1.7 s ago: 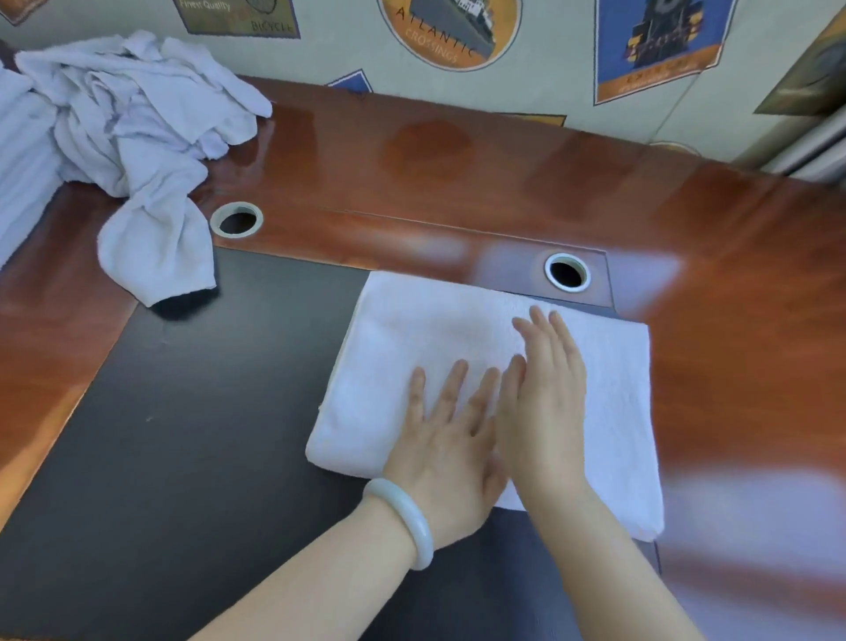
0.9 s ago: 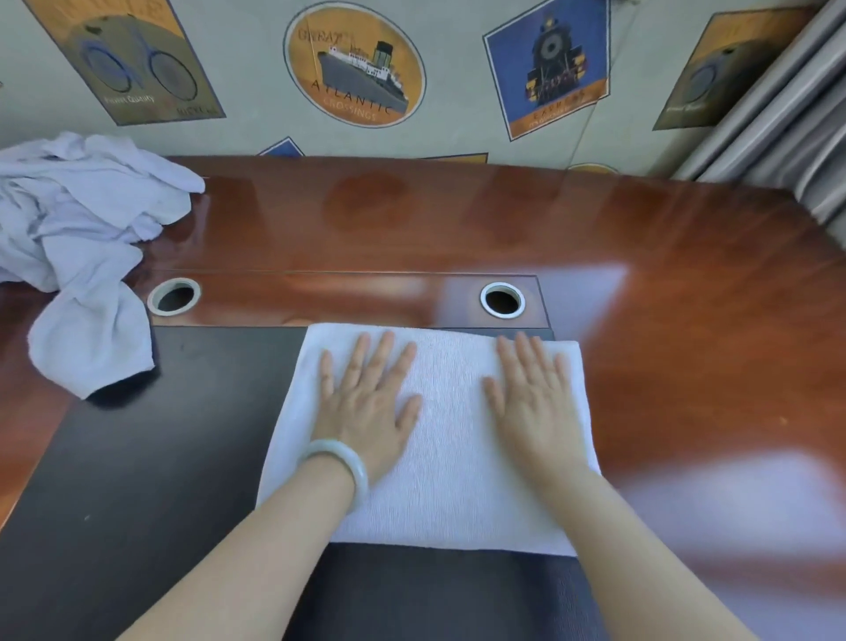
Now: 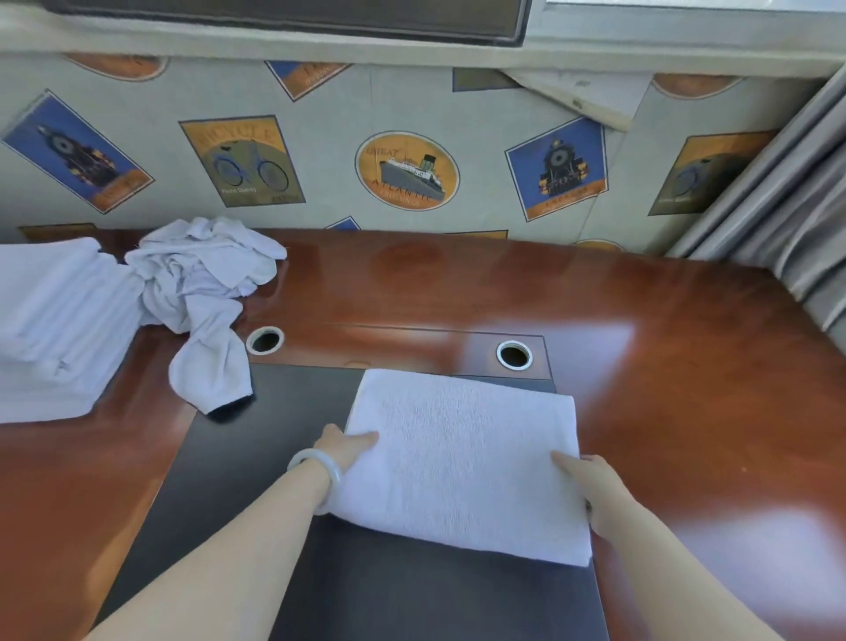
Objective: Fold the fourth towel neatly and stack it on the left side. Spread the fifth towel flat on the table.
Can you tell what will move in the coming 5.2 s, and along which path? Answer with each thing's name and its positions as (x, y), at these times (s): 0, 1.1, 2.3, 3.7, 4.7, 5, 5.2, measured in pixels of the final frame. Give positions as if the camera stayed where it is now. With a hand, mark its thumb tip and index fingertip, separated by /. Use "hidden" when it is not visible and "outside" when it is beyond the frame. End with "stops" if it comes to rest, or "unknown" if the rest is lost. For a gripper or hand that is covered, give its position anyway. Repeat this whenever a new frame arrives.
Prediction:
thick white folded towel: (463, 460) outside outside (104, 186) stops
white towel with frayed edges: (211, 254) (211, 254) (211, 254) (277, 208) (396, 360) (410, 362) (409, 364)
left hand: (375, 434)/(337, 435) outside outside (229, 98)/(239, 86) (424, 381)/(423, 400) (439, 385)/(445, 388) (428, 388)/(433, 379)
right hand: (552, 459)/(563, 468) outside (125, 259)/(138, 258) (312, 173)/(301, 170) (546, 408)/(545, 405) (453, 414)/(445, 426) (491, 394)/(471, 402)

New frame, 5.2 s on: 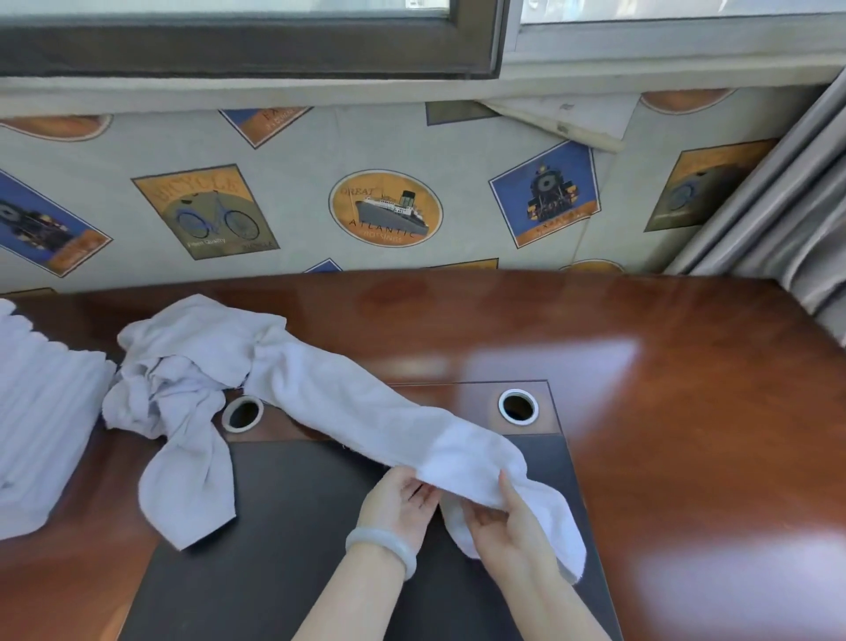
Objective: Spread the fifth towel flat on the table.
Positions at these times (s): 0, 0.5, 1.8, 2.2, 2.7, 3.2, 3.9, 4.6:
white towel with frayed edges: (403, 430) (495, 470) (465, 514) (463, 533) (462, 548) (459, 538) (457, 543) (445, 427)
left hand: (426, 472)/(431, 459) (302, 383)/(311, 379) (425, 464)/(425, 472) (441, 464)/(425, 503) (457, 477)/(472, 517) (451, 480)/(472, 482) (439, 469)/(432, 480) (240, 355)/(243, 348)
right hand: (497, 471)/(475, 477) (625, 431)/(609, 423) (522, 481)/(520, 460) (480, 506)/(475, 468) (484, 486)/(469, 496) (478, 479)/(475, 480) (467, 465)/(462, 477) (629, 345)/(629, 328)

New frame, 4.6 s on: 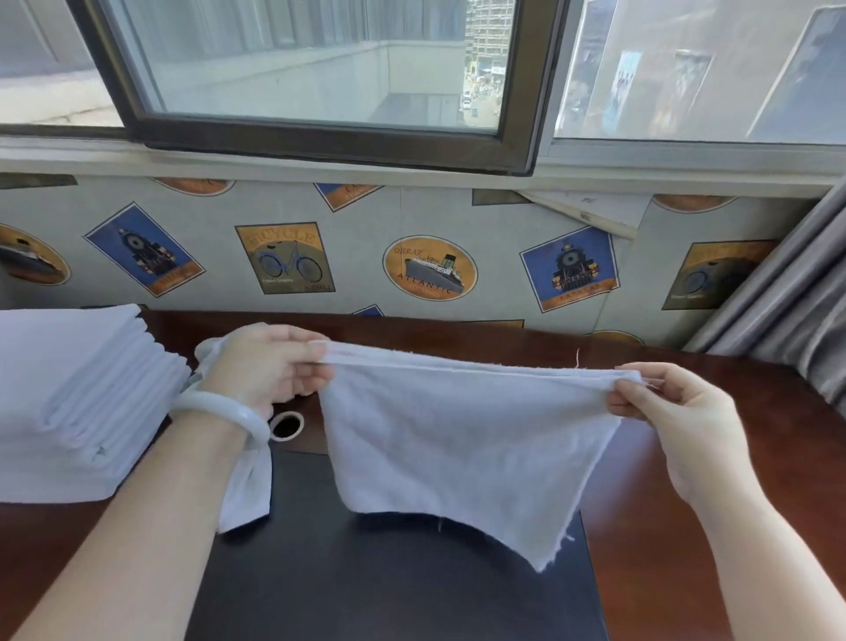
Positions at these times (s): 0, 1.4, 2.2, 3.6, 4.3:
white towel with frayed edges: (465, 443) (446, 525) (446, 577) stops
left hand: (323, 353)/(326, 348) (304, 636)/(304, 621) (367, 596)/(355, 557) (371, 461)/(357, 436) (407, 467)/(397, 439)
right hand: (621, 384)/(621, 370) outside/(583, 632) (502, 619)/(526, 573) (510, 468)/(535, 449) (453, 470)/(467, 447)

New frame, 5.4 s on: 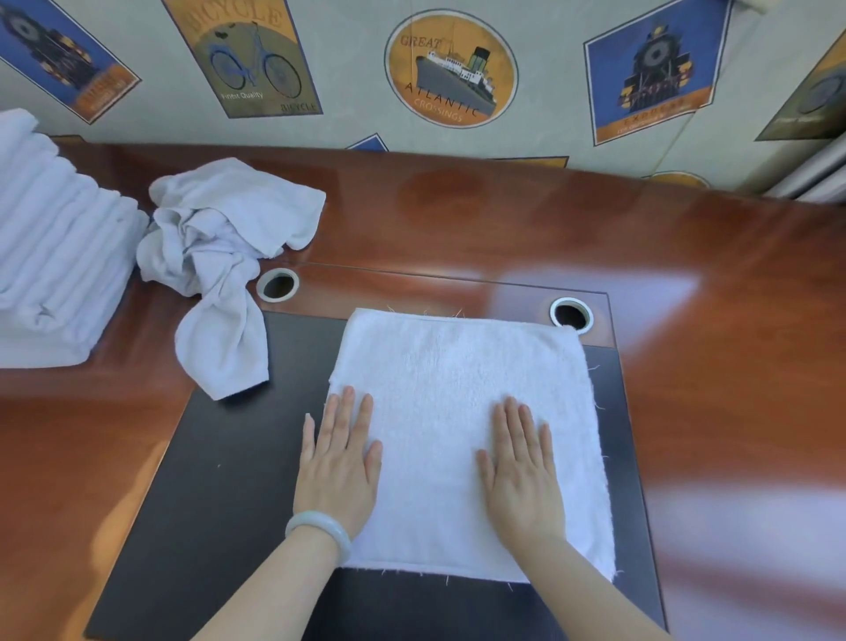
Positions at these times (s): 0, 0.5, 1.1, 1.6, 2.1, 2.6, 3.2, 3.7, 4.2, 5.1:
white towel with frayed edges: (463, 443) (463, 443) (463, 443) (463, 443) (463, 443) (458, 430) (468, 466) stops
left hand: (370, 438)/(360, 398) (382, 486)/(374, 443) (426, 359)/(422, 323) (403, 366)/(384, 325) (379, 501)/(379, 464) (324, 545)/(347, 540) (356, 431)/(348, 429) (345, 381)/(347, 396) (451, 428)/(452, 407) (391, 468)/(387, 422)
right hand: (490, 446)/(506, 404) (530, 503)/(544, 456) (464, 365)/(477, 327) (511, 373)/(543, 341) (551, 520)/(549, 481) (610, 569)/(564, 560) (579, 461)/(579, 441) (598, 411)/(595, 433) (484, 433)/(493, 392) (535, 478)/(554, 433)

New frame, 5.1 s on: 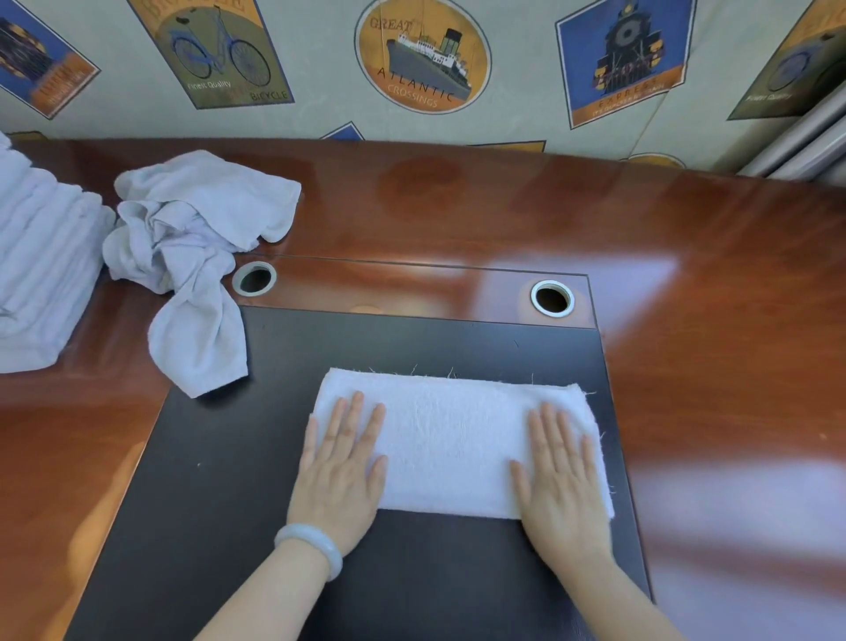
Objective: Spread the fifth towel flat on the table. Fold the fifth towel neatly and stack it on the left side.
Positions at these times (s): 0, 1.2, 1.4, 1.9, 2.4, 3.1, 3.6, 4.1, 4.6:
white towel with frayed edges: (456, 445) (451, 439) (397, 390) outside outside outside outside stops
thin white towel: (214, 198) (214, 198) (214, 198) (214, 198) (214, 198) (214, 198) (214, 198) (203, 201) (318, 138)
left hand: (376, 456)/(371, 411) (313, 419)/(316, 427) (251, 352)/(257, 362) outside outside outside (149, 229)/(132, 186) (181, 214)/(184, 220) (234, 270)/(217, 264)
right hand: (520, 459)/(538, 415) (551, 405)/(555, 401) (486, 331)/(491, 319) outside outside (80, 226)/(83, 233) (207, 262)/(211, 259) (182, 205)/(196, 180) (417, 18)/outside

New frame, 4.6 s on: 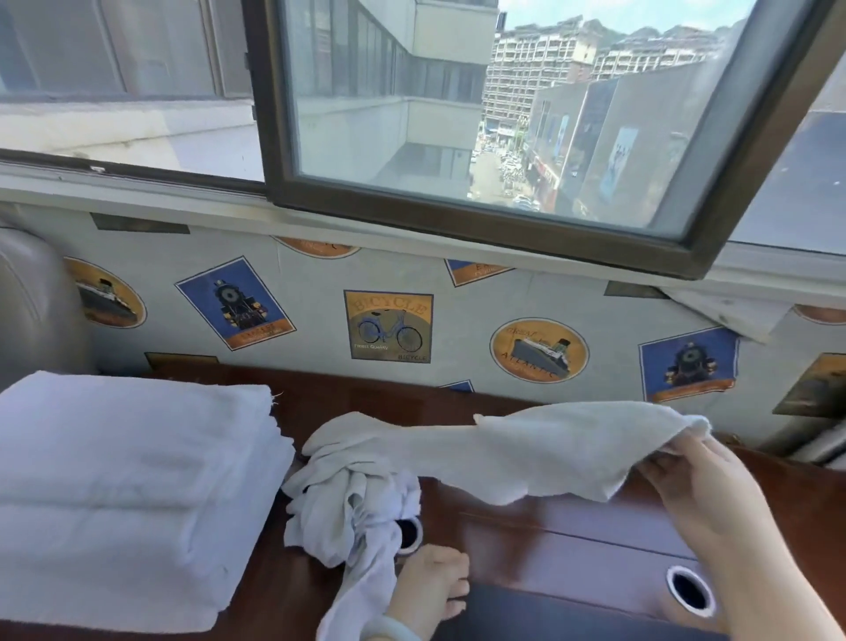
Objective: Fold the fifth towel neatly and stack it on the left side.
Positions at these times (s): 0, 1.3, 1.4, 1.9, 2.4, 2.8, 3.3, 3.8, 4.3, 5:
thin white towel: (529, 449) (600, 610) (619, 626) (647, 606) outside outside outside outside outside (726, 610)
left hand: (466, 567)/(467, 568) (580, 544)/(603, 504) (570, 541)/(600, 508) (510, 509)/(519, 513) outside outside outside outside outside (519, 582)/(521, 595)
right hand: (662, 427)/(646, 423) outside outside outside outside outside outside outside outside outside

